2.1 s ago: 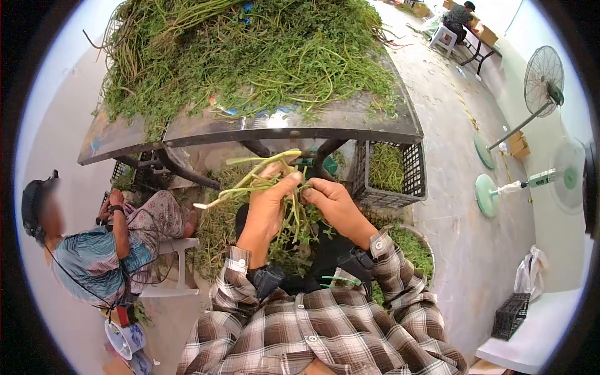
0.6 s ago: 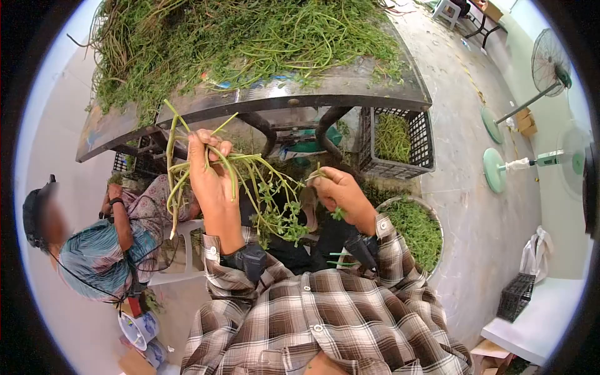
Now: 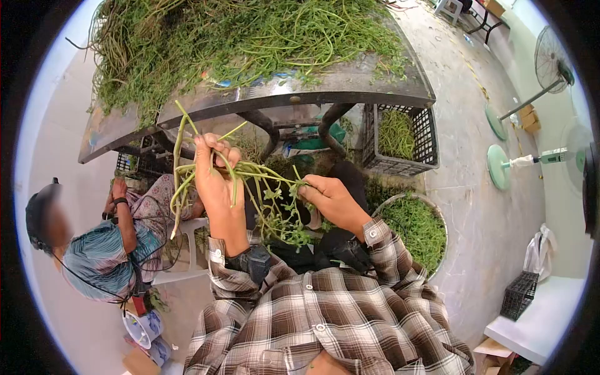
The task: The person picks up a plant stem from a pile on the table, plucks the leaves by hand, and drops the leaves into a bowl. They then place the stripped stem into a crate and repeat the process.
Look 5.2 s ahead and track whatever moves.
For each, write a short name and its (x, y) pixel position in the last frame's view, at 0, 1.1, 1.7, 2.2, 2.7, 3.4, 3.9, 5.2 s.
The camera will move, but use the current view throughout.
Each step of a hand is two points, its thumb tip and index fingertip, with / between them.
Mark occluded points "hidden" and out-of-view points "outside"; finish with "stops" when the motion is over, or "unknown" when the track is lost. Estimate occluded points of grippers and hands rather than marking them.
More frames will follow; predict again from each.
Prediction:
bunch of long green stems: (225, 171) (222, 169) (222, 171) (180, 168) (208, 168) (224, 177) (181, 180) (272, 180)
handful of leafy sprigs: hidden hidden hidden (383, 206) (307, 209) (297, 214) (331, 208) (316, 216)
left hand: (197, 139)/(213, 144) (179, 141)/(192, 146) (190, 139)/(203, 142) (145, 150)/(150, 159) (173, 137)/(180, 144) (190, 146)/(198, 155) (136, 161)/(141, 168) (280, 177)/(294, 171)
right hand: (302, 191)/(306, 193) (309, 186)/(297, 182) (287, 199)/(288, 203) (384, 199)/(379, 206) (295, 195)/(281, 188) (294, 210)/(299, 206) (335, 208)/(335, 205) (299, 197)/(295, 191)

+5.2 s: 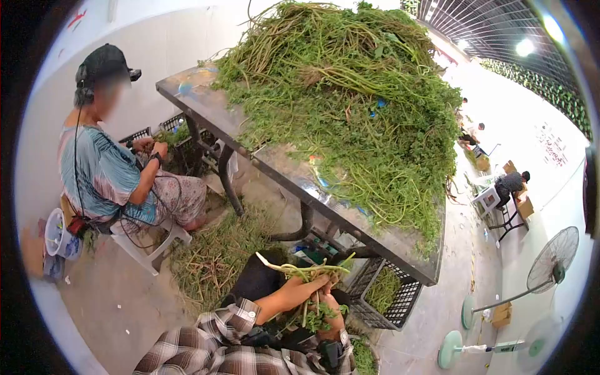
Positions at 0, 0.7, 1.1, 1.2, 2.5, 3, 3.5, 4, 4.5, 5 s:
bunch of long green stems: (309, 274) (300, 270) (309, 275) (309, 278) (315, 282) (321, 276) (304, 266) (309, 273) (294, 270) (303, 276)
handful of leafy sprigs: (317, 316) (309, 318) hidden hidden outside hidden hidden hidden hidden hidden
left hand: (326, 279)/(334, 281) (319, 270)/(319, 282) (325, 282)/(321, 290) (326, 283)/(320, 291) (326, 272)/(324, 282) (336, 280)/(331, 281) (318, 269)/(315, 270) (317, 268)/(317, 271) (305, 265)/(304, 267) (312, 273)/(311, 271)
right hand: (315, 297)/(311, 290) (305, 304)/(300, 301) (324, 310)/(327, 308) (335, 305)/(338, 304) outside (378, 327)/(377, 322) (320, 295)/(327, 284) (326, 299)/(331, 291) (312, 314)/(314, 300) (351, 299)/(342, 298)

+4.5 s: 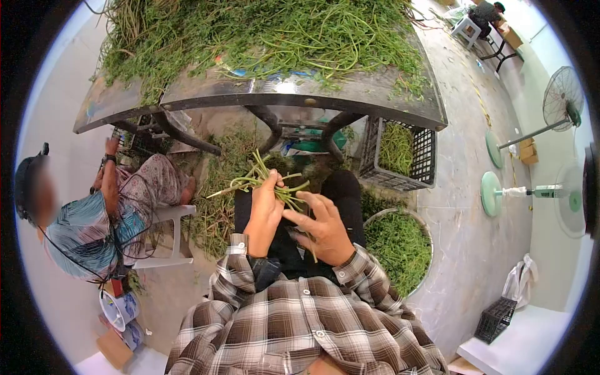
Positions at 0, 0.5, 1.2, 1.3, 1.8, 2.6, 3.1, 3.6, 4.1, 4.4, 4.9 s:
bunch of long green stems: (265, 183) (274, 186) (305, 176) (307, 179) (310, 176) (305, 178) (284, 166) (314, 182) (235, 174) (250, 186) (295, 206)
left hand: (274, 170)/(275, 173) (284, 176)/(283, 174) (304, 190)/(294, 173) (312, 197)/(305, 178) (306, 187)/(307, 173) (303, 190)/(302, 201) (279, 176)/(280, 194) (304, 193)/(304, 205) (226, 150)/(233, 171) (242, 162)/(250, 178) (284, 175)/(291, 190)
right hand: (305, 226)/(293, 211) (343, 186)/(333, 189) (311, 181)/(307, 185) (320, 178)/(313, 180) (325, 179)/(315, 180) (345, 169)/(347, 164) (411, 159)/(406, 160) (336, 167)/(326, 175) (347, 192)/(350, 193) (330, 188)/(335, 178) (350, 162)/(337, 167)

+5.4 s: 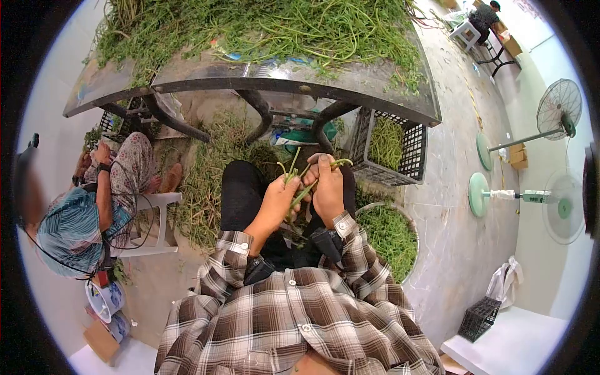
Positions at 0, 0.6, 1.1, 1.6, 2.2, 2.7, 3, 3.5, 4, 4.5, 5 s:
bunch of long green stems: (302, 186) (304, 178) (303, 172) (324, 185) (335, 194) (346, 200) (360, 192) hidden hidden hidden hidden
left hand: (299, 178)/(301, 185) (306, 185)/(307, 189) (298, 186)/(299, 177) (316, 201)/(314, 194) (334, 206)/(330, 187) (337, 211)/(337, 188) (332, 209)/(332, 203) (307, 196)/(310, 190) (252, 182)/(253, 173) (236, 188)/(240, 181) (271, 183)/(273, 178)
right hand: (328, 155)/(315, 161) (313, 161)/(309, 162) (296, 178)/(293, 173) (325, 178)/(314, 180) (339, 182)/(332, 185) (359, 185)/(354, 187) (392, 176)/(388, 178) (400, 173)/(394, 175) (441, 93)/(434, 101) (419, 83)/(420, 90) (420, 83)/(421, 91)

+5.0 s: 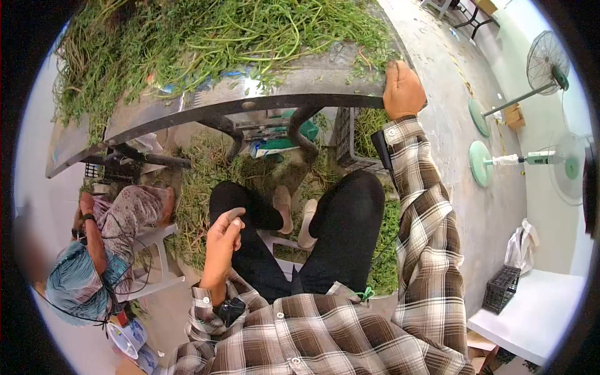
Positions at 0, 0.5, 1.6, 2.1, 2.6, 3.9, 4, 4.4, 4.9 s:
left hand: (238, 220)/(242, 211) (240, 227)/(245, 215) (198, 9)/outside (200, 14)/(202, 8) (176, 43)/(181, 32) unknown
right hand: (391, 62)/(394, 71) (390, 65)/(393, 74) (389, 67)/(394, 77) (392, 15)/(390, 22) outside outside outside outside outside

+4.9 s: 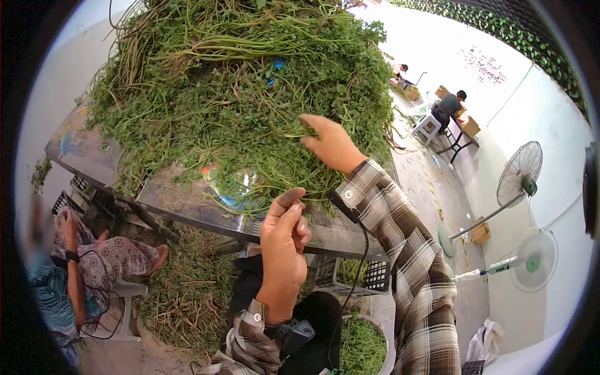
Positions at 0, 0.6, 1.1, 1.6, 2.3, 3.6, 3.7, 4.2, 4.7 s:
thin leafy plant stem: (305, 139) (364, 89) (384, 84) (347, 199) (344, 233) (371, 217) (370, 216) (363, 220) (357, 232)
left hand: (298, 206)/(298, 191) (298, 206)/(300, 191) (303, 208)/(303, 193) (317, 209)/(321, 196) (345, 218)/(343, 226) (357, 191)/(362, 202) (357, 191)/(363, 201) (362, 196)/(364, 209) (354, 201)/(359, 210)
right hand: (304, 137)/(301, 114) (396, 66)/(382, 70) (422, 80)/(406, 76) (352, 204)/(344, 220) (357, 256)/(351, 243) (394, 238)/(380, 231) (393, 234)/(384, 228) (355, 243)/(347, 233) (354, 249)/(343, 250)

